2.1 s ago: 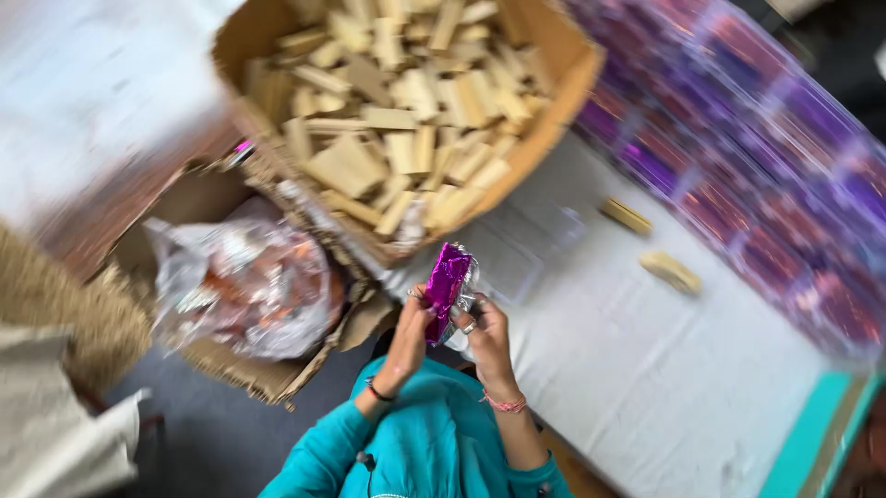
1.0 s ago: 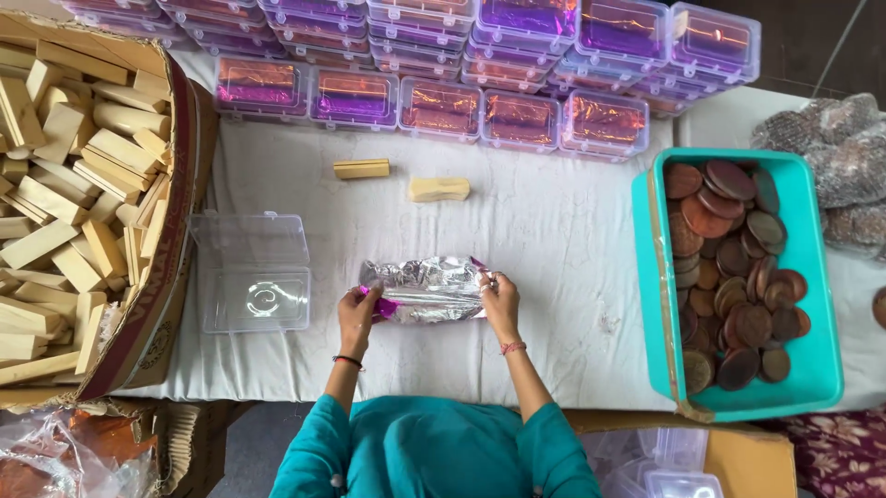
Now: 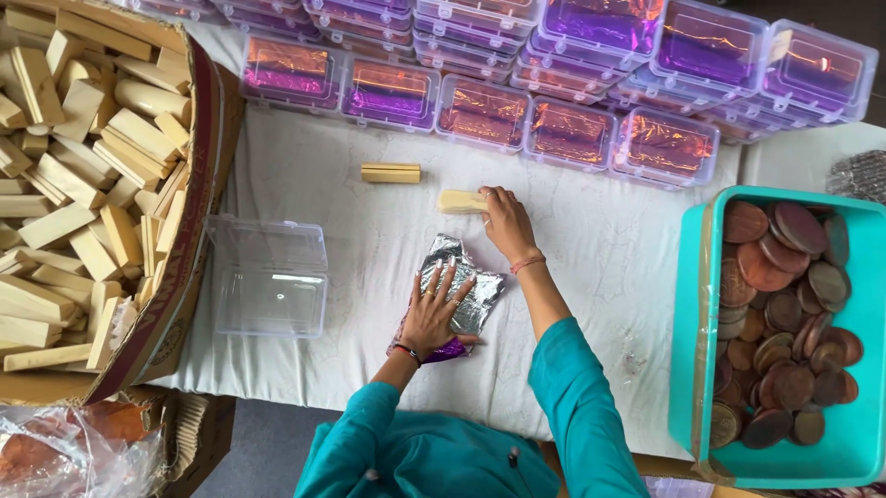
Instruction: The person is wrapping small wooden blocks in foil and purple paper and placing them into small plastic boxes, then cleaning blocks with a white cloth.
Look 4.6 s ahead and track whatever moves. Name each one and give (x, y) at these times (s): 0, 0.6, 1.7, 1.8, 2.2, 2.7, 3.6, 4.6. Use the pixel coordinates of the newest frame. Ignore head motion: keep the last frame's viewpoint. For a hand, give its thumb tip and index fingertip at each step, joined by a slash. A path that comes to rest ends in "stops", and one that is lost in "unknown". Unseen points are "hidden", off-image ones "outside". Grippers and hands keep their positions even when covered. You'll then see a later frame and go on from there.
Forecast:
purple and silver foil sheet: (454, 296) (453, 305) (449, 310) (452, 312) (453, 324) (447, 325) stops
pale curved wooden block: (465, 202) (468, 272) (457, 287) (459, 295) (459, 299) (449, 307) hidden hidden
left hand: (481, 344)/(472, 277) (483, 343)/(449, 279) (446, 296)/(444, 273) (448, 305)/(447, 280) (445, 317)/(446, 292) (440, 314)/(413, 270) (427, 317)/(432, 300) (419, 391)/(429, 385)
right hand: (484, 215)/(482, 190) (474, 291)/(485, 270) (478, 264)/(485, 244) (479, 274)/(487, 254) (470, 301)/(477, 276) (466, 320)/(466, 307) (464, 321)/(461, 304) (462, 318)/(460, 301)

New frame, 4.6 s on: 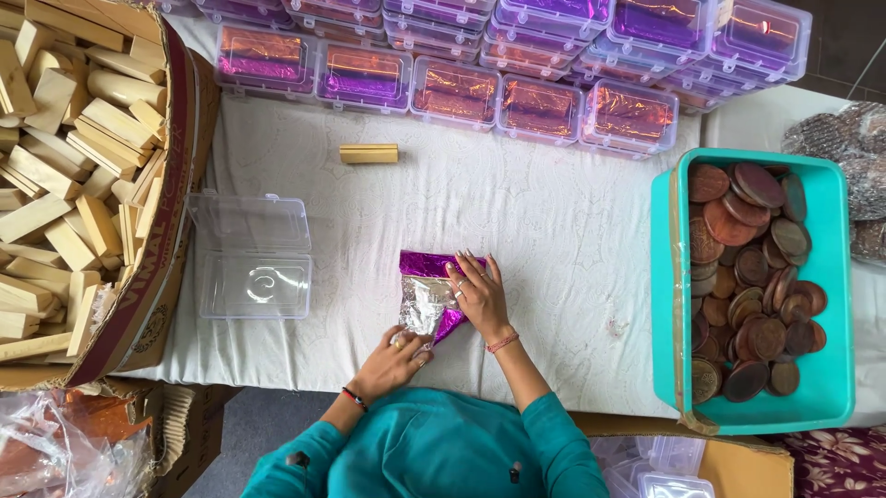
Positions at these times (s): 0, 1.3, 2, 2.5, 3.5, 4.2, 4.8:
purple and silver foil sheet: (435, 293) (438, 287) (445, 278) (444, 258) (447, 250) (446, 254) (431, 253)
left hand: (415, 358)/(424, 351) (425, 306)/(428, 284) (419, 291)/(425, 276) (429, 269)/(429, 255) (415, 272)/(401, 231) (428, 248)/(420, 252) (414, 252)/(413, 252)
right hand: (452, 282)/(448, 265) (458, 291)/(454, 268) (456, 295)/(455, 281) (457, 264)/(465, 252) (461, 256)/(462, 249) (459, 256)/(461, 251) (489, 252)/(488, 262)

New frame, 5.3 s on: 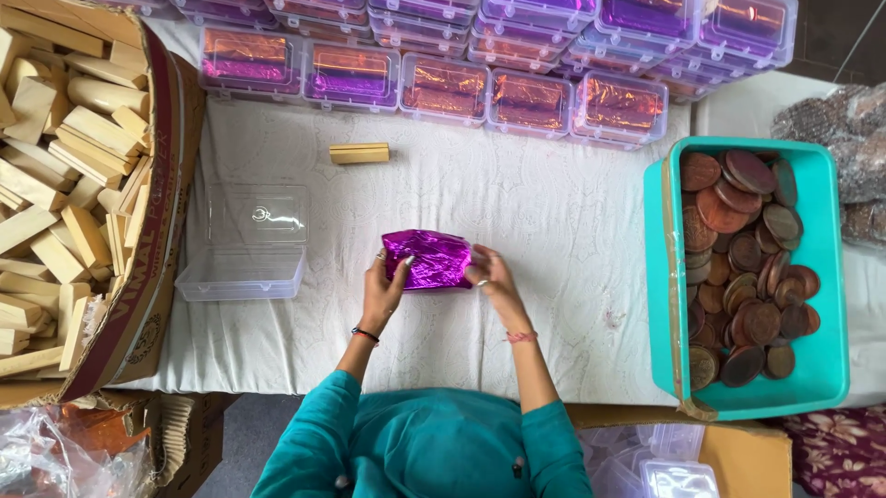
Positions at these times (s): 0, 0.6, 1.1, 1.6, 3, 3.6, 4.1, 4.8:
purple and silver foil sheet: (426, 260) (442, 272) (438, 271) (438, 276) (454, 287) (434, 283) (423, 285) (417, 286)
left hand: (406, 260)/(403, 252) (421, 269)/(418, 267) (411, 273)/(390, 267) (421, 270)/(405, 249) (416, 298)/(436, 274) (410, 288)/(403, 258) (398, 280)/(387, 258) (229, 271)/(212, 277)
right hand: (470, 264)/(476, 249) (454, 272)/(453, 264) (453, 271)/(455, 254) (450, 279)/(449, 268) (466, 280)/(466, 270) (472, 263)/(449, 268) (445, 288)/(446, 280) (456, 280)/(457, 271)

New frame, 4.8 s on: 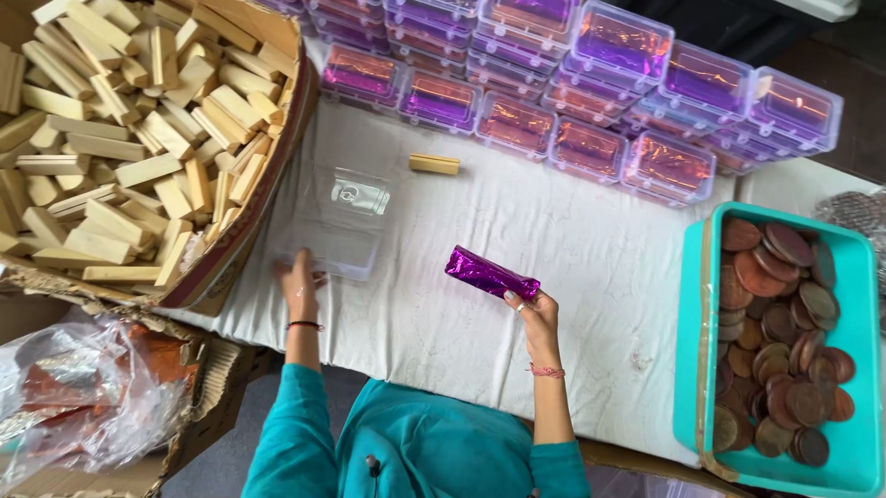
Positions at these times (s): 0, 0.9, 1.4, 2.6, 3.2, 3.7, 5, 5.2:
purple and silver foil sheet: (491, 275) (373, 255) (375, 249) (377, 191) stops
clear hinged plastic box: (341, 225) (372, 242) (375, 181) stops
orange and silver foil sheet: hidden hidden hidden hidden hidden hidden (324, 286) (417, 296)
left hand: (305, 251)/(287, 255) (354, 290)/(342, 286) (355, 266)/(363, 240) (333, 342)/(299, 313) (302, 353)/(273, 337) (164, 353)/(127, 355) (312, 309)/(295, 304) (411, 310)/(388, 298)
right hand: (507, 294)/(508, 287) (388, 256)/(390, 263) (390, 252)/(400, 264) (370, 281)/(371, 275) (392, 261)/(396, 232) (409, 285)/(417, 263) (376, 269)/(354, 256) (424, 302)/(427, 273)

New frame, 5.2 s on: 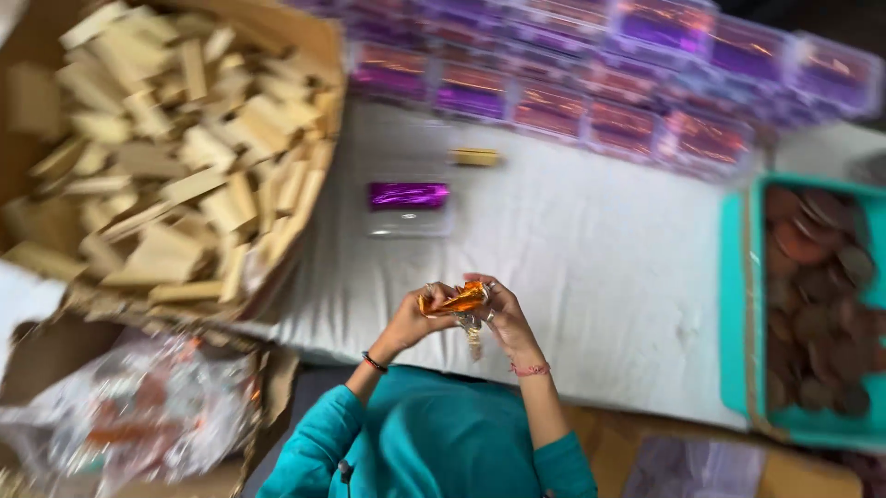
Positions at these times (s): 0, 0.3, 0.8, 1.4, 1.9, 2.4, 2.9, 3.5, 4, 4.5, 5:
grooved yellow wooden block: (475, 158) (475, 158) (475, 158) (475, 158) (475, 158) (475, 158) (475, 158) (475, 158) (484, 149) (512, 251) (488, 285)
orange and silver foil sheet: (461, 304) (511, 307) (520, 243) (514, 258) (506, 254) (502, 256) (503, 252) (501, 254) (499, 253) (513, 263) (492, 279)
left hand: (457, 320)/(433, 309) (490, 258)/(472, 263) (520, 263)/(522, 243) (519, 254)/(506, 223) (524, 265)/(514, 230) (525, 263)/(510, 231) (524, 261)/(512, 228) (525, 258)/(517, 228) (521, 259)/(513, 227) (509, 268)/(485, 227) (475, 315)/(474, 286)
right hand: (470, 310)/(467, 279) (530, 309)/(527, 296) (527, 254)/(519, 251) (531, 285)/(526, 293) (540, 244)/(546, 232) (525, 225)/(519, 214) (522, 206)/(524, 202) (479, 166)/(484, 127) (488, 162)/(492, 145) (520, 266)/(527, 244) (504, 299)/(508, 288)

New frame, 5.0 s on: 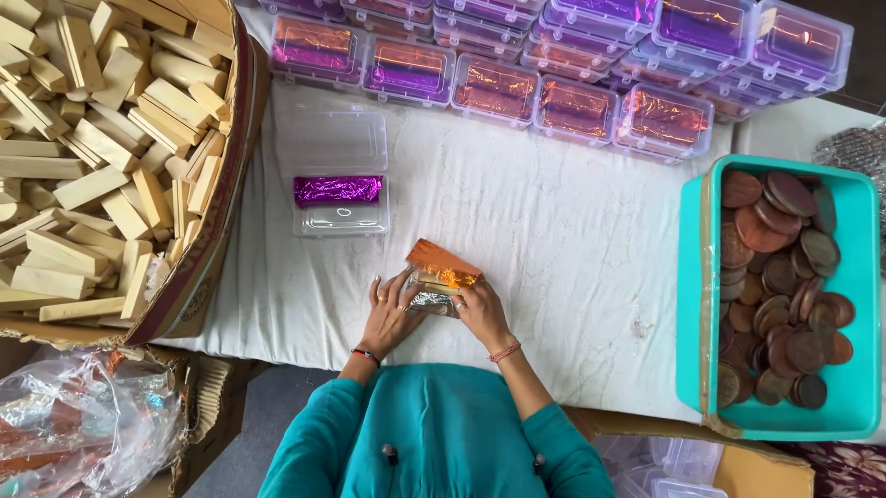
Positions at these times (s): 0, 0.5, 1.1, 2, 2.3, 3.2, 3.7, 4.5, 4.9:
orange and silver foil sheet: (440, 277) (446, 276) (447, 280) (445, 280) (442, 278) (449, 272) (451, 256) (458, 252) (459, 252)
left hand: (424, 314)/(419, 284) (423, 308)/(425, 298) (433, 301)/(433, 294) (421, 308)/(423, 300) (422, 306)/(424, 299) (437, 272)/(438, 268) (432, 255)/(430, 241) (439, 290)/(452, 265) (443, 291)/(454, 264)
right hand: (452, 297)/(457, 286) (453, 303)/(452, 282) (459, 304)/(461, 289) (459, 307)/(462, 295) (460, 303)/(463, 294) (469, 282)/(468, 275) (467, 266)/(465, 263) (479, 271)/(476, 265) (467, 287)/(473, 268)

